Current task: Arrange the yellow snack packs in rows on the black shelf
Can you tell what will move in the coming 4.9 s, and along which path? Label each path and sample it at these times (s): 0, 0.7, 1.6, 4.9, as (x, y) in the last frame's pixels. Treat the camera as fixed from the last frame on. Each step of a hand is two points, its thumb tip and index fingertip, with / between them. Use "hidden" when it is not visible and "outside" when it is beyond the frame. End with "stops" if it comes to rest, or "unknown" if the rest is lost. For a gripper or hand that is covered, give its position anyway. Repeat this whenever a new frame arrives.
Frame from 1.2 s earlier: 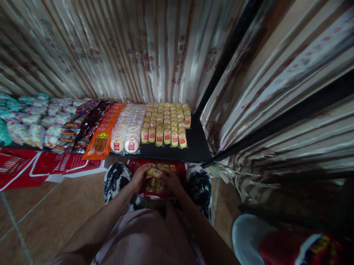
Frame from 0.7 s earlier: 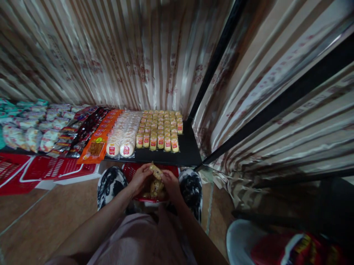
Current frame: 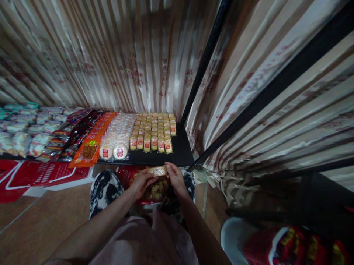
yellow snack pack with red label: (158, 172) (160, 172) (163, 166) (174, 133)
left hand: (154, 175)/(155, 170) (159, 176)/(155, 168) (159, 171)/(157, 159) unknown
right hand: (167, 165)/(165, 164) (172, 166)/(167, 165) (172, 167)/(172, 164) (147, 178)/(143, 174)

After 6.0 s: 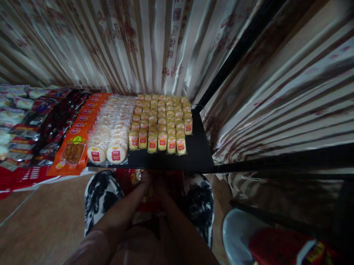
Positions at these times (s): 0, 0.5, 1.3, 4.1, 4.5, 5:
yellow snack pack with red label: hidden (145, 177) (180, 173) (190, 132) stops

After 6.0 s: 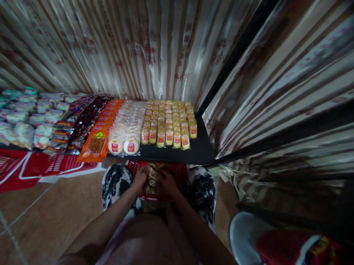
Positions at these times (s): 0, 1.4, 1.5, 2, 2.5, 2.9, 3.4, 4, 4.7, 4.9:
yellow snack pack with red label: (152, 174) (165, 175) (166, 175) (174, 173) (181, 173) (180, 172) (182, 174) (190, 173) (200, 142) (200, 138)
left hand: (151, 169)/(150, 166) (160, 177)/(159, 166) (162, 178)/(160, 167) (170, 179)/(167, 172) (178, 183)/(177, 180) (177, 179)/(176, 170) (171, 178)/(173, 167) (187, 180)/(184, 177) (193, 160)/(199, 151) (196, 158)/(198, 148)
right hand: (158, 175)/(156, 172) (175, 181)/(171, 176) (176, 180)/(173, 175) (181, 177)/(182, 163) (186, 175)/(186, 164) (192, 175)/(188, 165) (192, 176)/(189, 170) (193, 175)/(194, 167) (202, 147)/(202, 140) (202, 142)/(201, 136)

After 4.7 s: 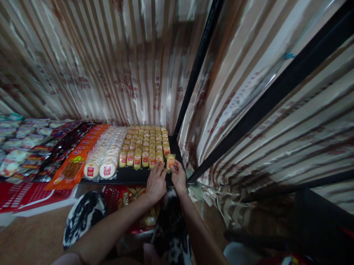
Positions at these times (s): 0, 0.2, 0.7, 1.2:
left hand: (163, 180)/(168, 170) (166, 177)/(169, 167) (168, 173)/(169, 162) (167, 172)/(168, 161)
right hand: (172, 166)/(173, 160) (172, 162)/(173, 156) (170, 160)/(170, 155) (168, 159)/(167, 155)

